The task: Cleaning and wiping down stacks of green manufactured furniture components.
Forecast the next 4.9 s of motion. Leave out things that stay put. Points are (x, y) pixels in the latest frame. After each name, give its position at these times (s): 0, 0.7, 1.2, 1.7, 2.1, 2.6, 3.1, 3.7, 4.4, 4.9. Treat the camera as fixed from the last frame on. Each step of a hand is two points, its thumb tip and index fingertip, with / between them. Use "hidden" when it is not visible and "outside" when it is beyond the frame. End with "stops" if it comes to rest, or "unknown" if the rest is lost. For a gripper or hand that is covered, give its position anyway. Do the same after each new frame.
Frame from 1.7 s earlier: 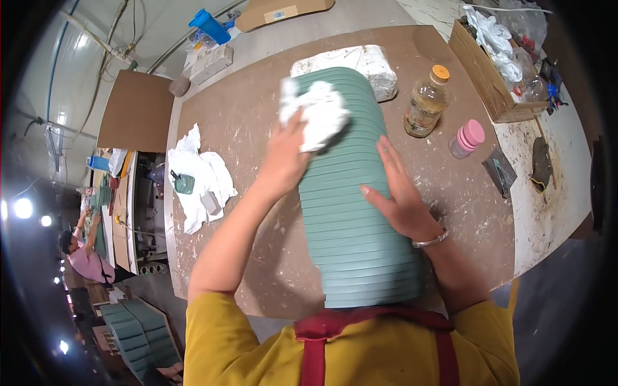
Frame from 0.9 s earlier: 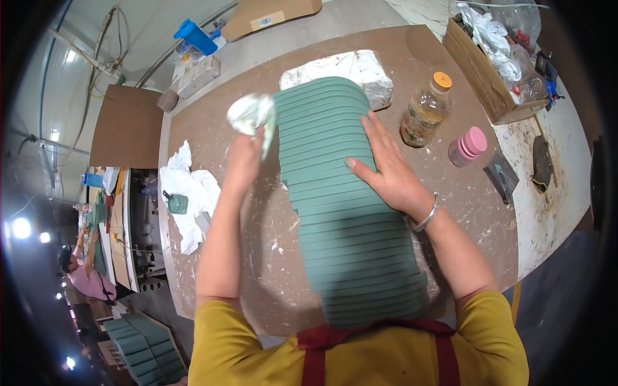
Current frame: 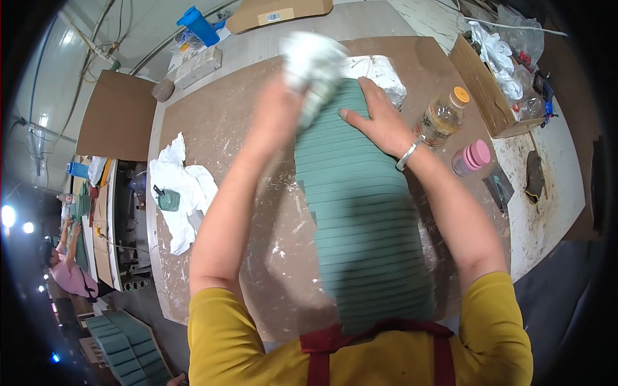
white wiping rag with green stains: (313, 68) (337, 163) (389, 216) (342, 191) (381, 204) (361, 202) (436, 180) (409, 196) (411, 207) (411, 206)
small stack of green arched panels: (385, 311) (385, 311) (385, 311) (385, 311) (385, 311) (385, 311) (385, 311) (385, 321) stops
left hand: (294, 89)/(296, 86) (305, 145)/(330, 137) (334, 254)/(308, 214) (349, 257)/(318, 218) (347, 261)/(320, 225) (348, 258)/(321, 222) (322, 229)/(313, 207) (322, 243)/(304, 226) (332, 261)/(314, 230) (336, 265)/(327, 235)
right hand: (345, 113)/(364, 80) (390, 144)/(363, 118) (417, 237)/(422, 205) (368, 208)/(362, 181) (387, 242)/(377, 229) (366, 243)/(353, 232) (439, 198)/(440, 168) (399, 230)/(411, 203) (398, 244)/(415, 224) (401, 242)/(418, 223)

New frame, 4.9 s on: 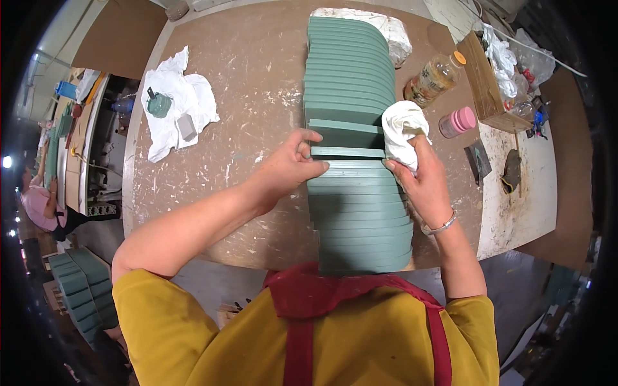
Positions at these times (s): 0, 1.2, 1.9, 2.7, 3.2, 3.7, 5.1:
white wiping rag with green stains: (404, 130) (404, 128) (402, 129) (375, 138) (403, 125) (387, 100) (463, 172)
small stack of green arched panels: (365, 251) (367, 251) (365, 252) (361, 246) (362, 246) (365, 246) (361, 227)
left hand: (327, 168)/(320, 144) (336, 178)/(342, 151) (349, 176)/(344, 152) (312, 149)/(336, 154) (310, 145)/(339, 157) (314, 149)/(332, 151) (453, 93)/(437, 54)
right hand: (390, 163)/(408, 149) (388, 158)/(407, 145) (387, 160)/(406, 146) (378, 182)/(365, 165) (413, 148)/(410, 131) (413, 92)/(401, 83) (487, 195)/(475, 172)

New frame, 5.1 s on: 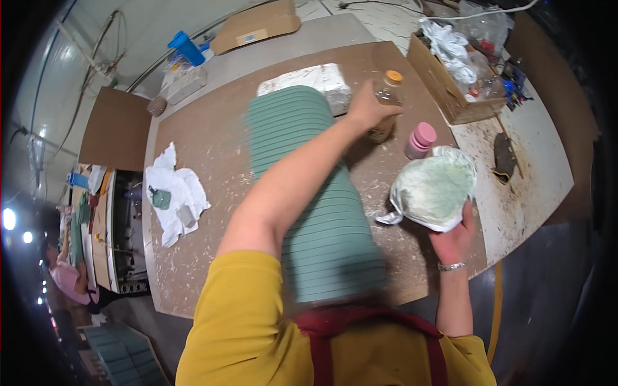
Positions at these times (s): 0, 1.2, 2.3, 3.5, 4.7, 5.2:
white wiping rag with green stains: (434, 189) (414, 204) (408, 198) (269, 96) (273, 122) (239, 141)
plastic bottle with orange cap: (384, 106) (338, 126) (370, 101) (377, 101) stops
left hand: (399, 114)/(372, 81) (385, 164)/(403, 150) (384, 108)/(361, 77) (256, 113)/(262, 107) (253, 128)/(262, 111) (266, 151)/(275, 140)
right hand: (466, 201)/(448, 183) (447, 207)/(425, 188) (445, 202)/(423, 186) (267, 110)/(267, 99) (282, 146)/(280, 134) (261, 157)/(258, 143)

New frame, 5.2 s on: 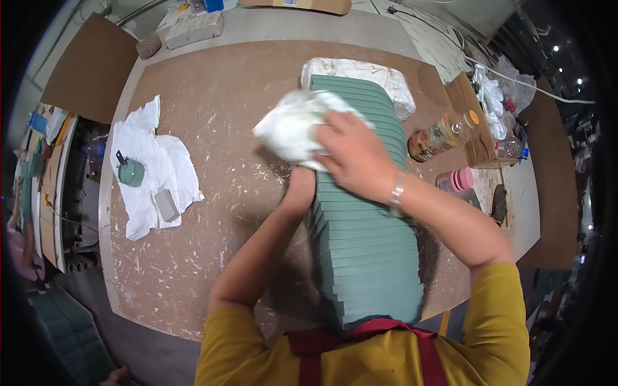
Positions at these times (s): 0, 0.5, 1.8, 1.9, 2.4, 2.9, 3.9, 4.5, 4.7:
white wiping rag with green stains: (303, 128) (398, 153) (343, 219) (341, 227) (418, 264) (413, 260) (444, 251) stops
small stack of green arched panels: (379, 302) (379, 302) (379, 302) (379, 302) (377, 307) (385, 307) (421, 314) (396, 307) (397, 307)
left hand: (309, 145)/(313, 131) (312, 187)/(308, 159) (358, 324)/(325, 276) (350, 323)/(316, 279) (352, 314)/(322, 279) (367, 328)/(348, 292) (387, 329)/(426, 286) (354, 315)/(341, 285) (357, 312)/(341, 283)
right hand: (320, 158)/(319, 138) (403, 174)/(402, 151) (320, 261)/(310, 241) (366, 229)/(362, 200) (417, 265)/(410, 254) (417, 263)/(409, 255) (398, 316)/(428, 257) (399, 311)/(428, 258) (404, 309)/(429, 257)

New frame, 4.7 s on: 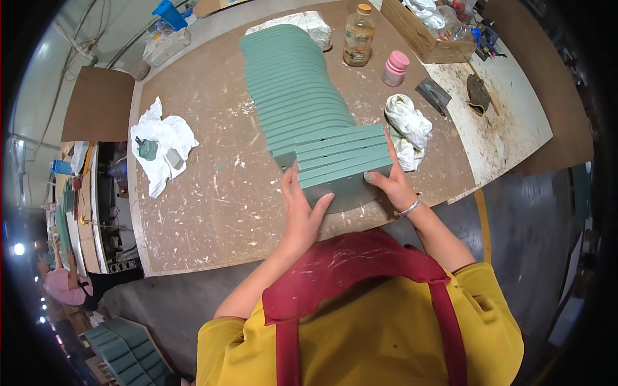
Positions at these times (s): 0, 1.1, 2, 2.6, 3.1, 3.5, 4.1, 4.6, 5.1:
small stack of green arched panels: (343, 164) (346, 161) (276, 207) (206, 195) (203, 194) (193, 201) (185, 202) stops
left hand: (329, 198)/(297, 163) (324, 196)/(290, 156) (277, 235)/(242, 198) (209, 216)/(181, 200) (179, 204)/(188, 197) (169, 212)/(182, 209) (310, 183)/(265, 157) (264, 163)/(250, 147) (275, 134)/(270, 120)
right hand: (364, 177)/(382, 130) (367, 178)/(376, 129) (304, 221)/(280, 181) (224, 194)/(190, 166) (203, 169)/(192, 142) (249, 223)/(238, 214) (348, 60)/(346, 52) (334, 39)/(330, 36) (370, 105)/(355, 102)

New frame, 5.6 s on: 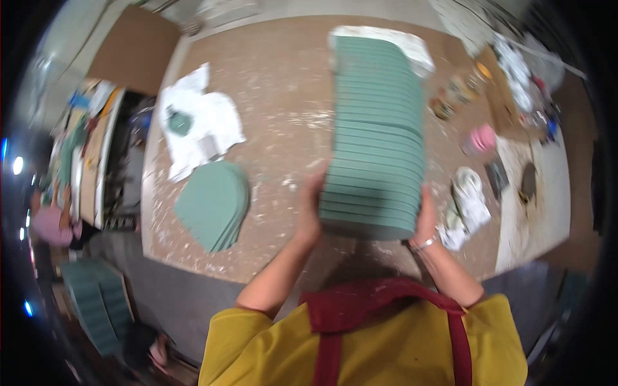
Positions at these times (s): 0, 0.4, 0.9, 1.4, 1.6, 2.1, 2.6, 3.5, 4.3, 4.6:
thicker stack of green arched panels: (372, 201) (380, 208) (381, 203) (394, 202) (398, 198) (400, 219) (410, 229) (414, 242) (399, 237) (400, 224)
left hand: (315, 176)/(334, 166) (342, 226)/(326, 181) (354, 234)/(330, 191) (376, 245)/(358, 188) (372, 240)/(363, 184) (379, 252)/(374, 194) (414, 259)/(453, 221) (364, 213)/(373, 186) (344, 214)/(355, 198) (351, 196)/(366, 189)
right hand: (425, 186)/(411, 178) (445, 175)/(434, 160) (439, 79)/(440, 66) (438, 192)/(420, 189) (442, 187)/(427, 182) (426, 205)/(428, 182) (448, 196)/(436, 194) (453, 210)/(428, 213) (438, 231)/(418, 219) (438, 213)/(416, 209)

